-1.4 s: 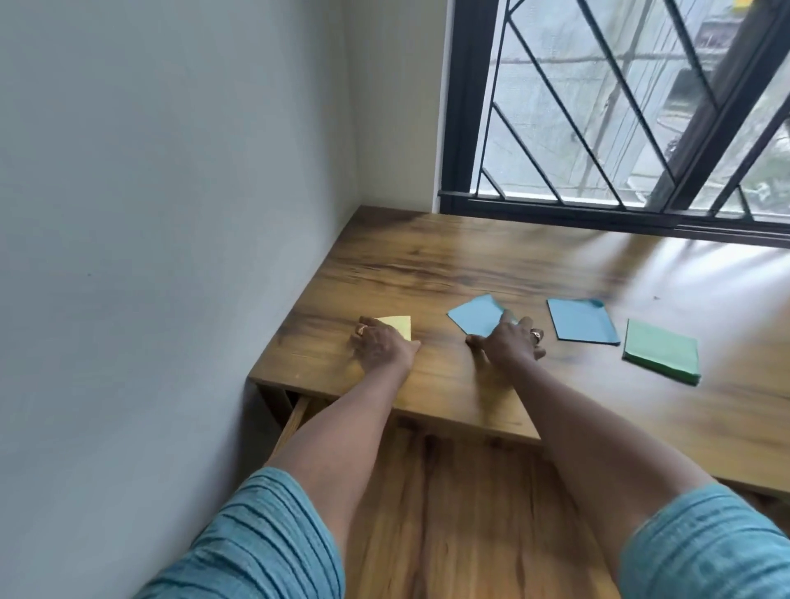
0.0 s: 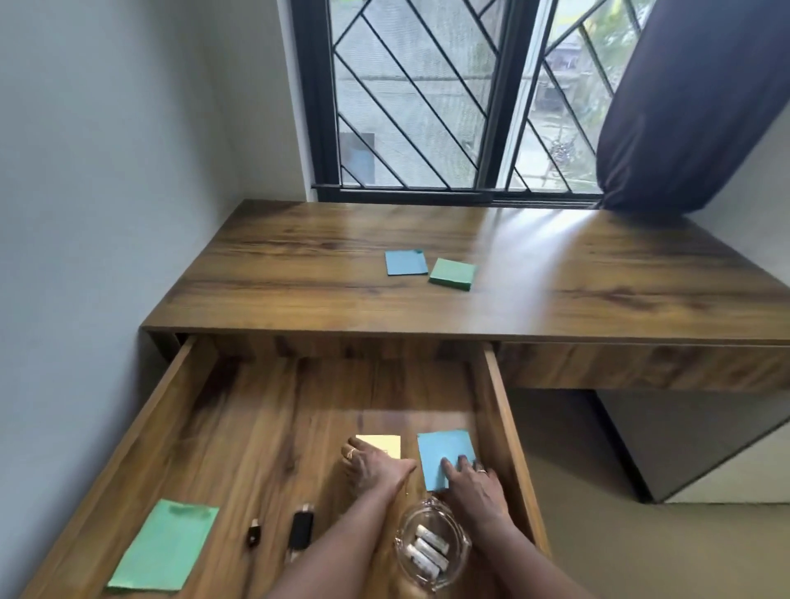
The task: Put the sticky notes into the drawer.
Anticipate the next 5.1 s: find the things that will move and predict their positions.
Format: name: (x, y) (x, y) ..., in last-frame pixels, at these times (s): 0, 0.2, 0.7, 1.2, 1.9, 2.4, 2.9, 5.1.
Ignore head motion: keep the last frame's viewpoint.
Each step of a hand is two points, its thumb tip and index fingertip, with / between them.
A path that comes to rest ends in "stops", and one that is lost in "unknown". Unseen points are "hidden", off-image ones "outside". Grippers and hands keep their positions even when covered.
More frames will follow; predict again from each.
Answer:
yellow sticky note pad: (379, 452) (384, 453) (382, 441) stops
blue sticky note pad: (406, 262) (406, 262) (406, 262) (406, 262) (406, 262) (407, 265) (391, 268) (227, 440)
thick green sticky note pad: (452, 273) (452, 273) (452, 273) (452, 273) (452, 273) (446, 271) (441, 285) (307, 439)
left hand: (413, 461)/(344, 439) (419, 456)/(350, 438) (407, 446)/(370, 418) (401, 418)/(365, 403) (393, 273)/(374, 257) (405, 273)/(386, 251) (388, 278)/(372, 250) (251, 452)/(237, 418)
right hand: (444, 483)/(444, 456) (441, 487)/(439, 445) (445, 466)/(452, 432) (440, 452)/(449, 422) (459, 288)/(470, 287) (442, 274)/(471, 263) (447, 293)/(469, 287) (319, 444)/(332, 425)

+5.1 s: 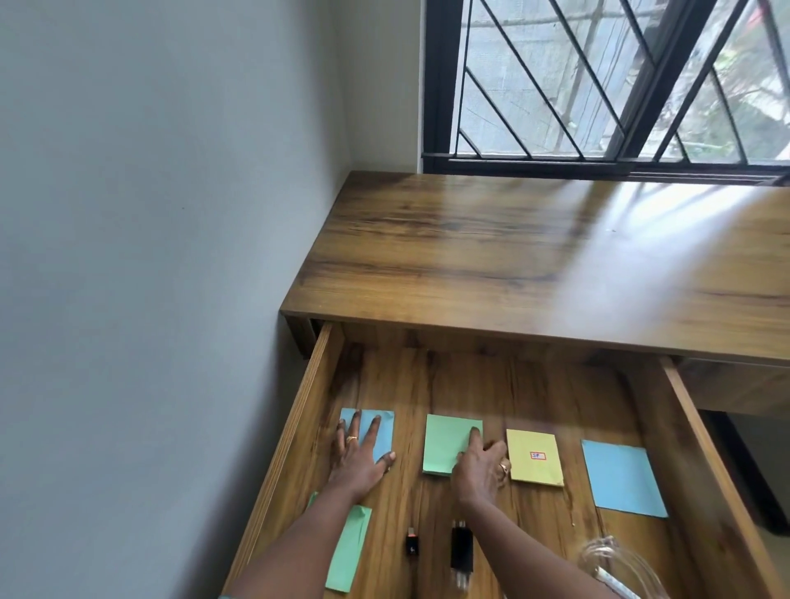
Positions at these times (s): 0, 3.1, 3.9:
wooden desk drawer: (494, 494) (485, 383) (486, 363)
left hand: (394, 452)/(373, 412) (446, 379)/(401, 384) (452, 325)/(404, 344)
right hand: (467, 453)/(474, 431) (587, 395)/(661, 427) (581, 352)/(647, 372)

